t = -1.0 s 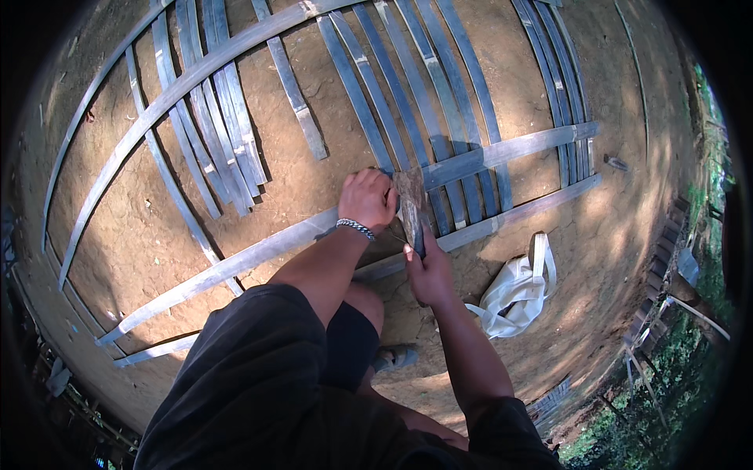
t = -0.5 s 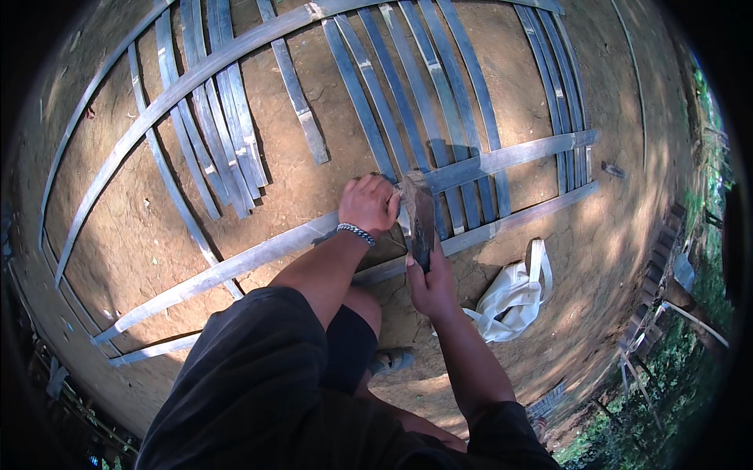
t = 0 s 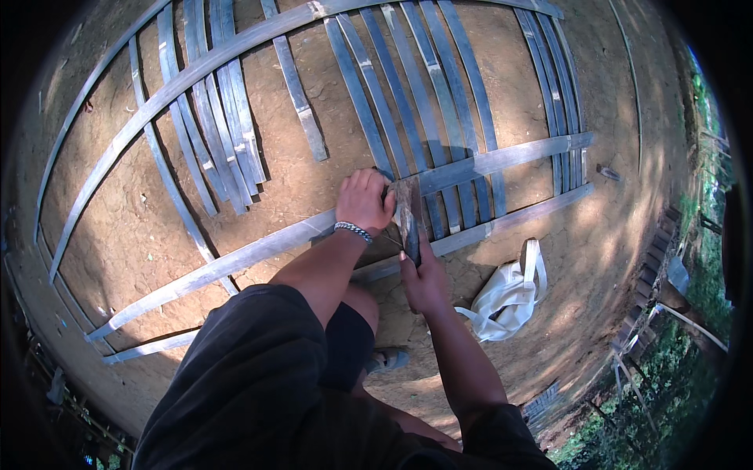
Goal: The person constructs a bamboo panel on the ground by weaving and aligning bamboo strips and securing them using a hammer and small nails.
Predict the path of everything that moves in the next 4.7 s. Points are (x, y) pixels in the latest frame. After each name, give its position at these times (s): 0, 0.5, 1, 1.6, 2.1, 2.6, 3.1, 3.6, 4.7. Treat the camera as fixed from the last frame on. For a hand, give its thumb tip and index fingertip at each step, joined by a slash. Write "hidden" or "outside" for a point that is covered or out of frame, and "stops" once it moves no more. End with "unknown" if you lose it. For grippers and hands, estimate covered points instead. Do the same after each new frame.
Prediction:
broad-bladed hatchet with dark handle: (409, 219) (430, 215) (426, 233) (437, 218) (451, 238) (449, 246) (407, 218) (421, 221) (462, 299)
small brown stone: (384, 180) (385, 180) (344, 174) stops
left hand: (393, 195)/(383, 184) (393, 196)/(385, 176) (349, 175)/(337, 161) (348, 181)/(344, 164) (347, 180)/(342, 166) (348, 180)/(344, 167) (350, 181)/(346, 166) (351, 181)/(345, 168) (347, 176)/(340, 162)
right hand: (405, 260)/(419, 230) (417, 256)/(431, 226) (413, 274)/(427, 245) (408, 262)/(420, 232) (415, 270)/(416, 253) (406, 261)/(414, 237) (402, 252)/(413, 227) (403, 263)/(417, 235) (446, 331)/(461, 308)

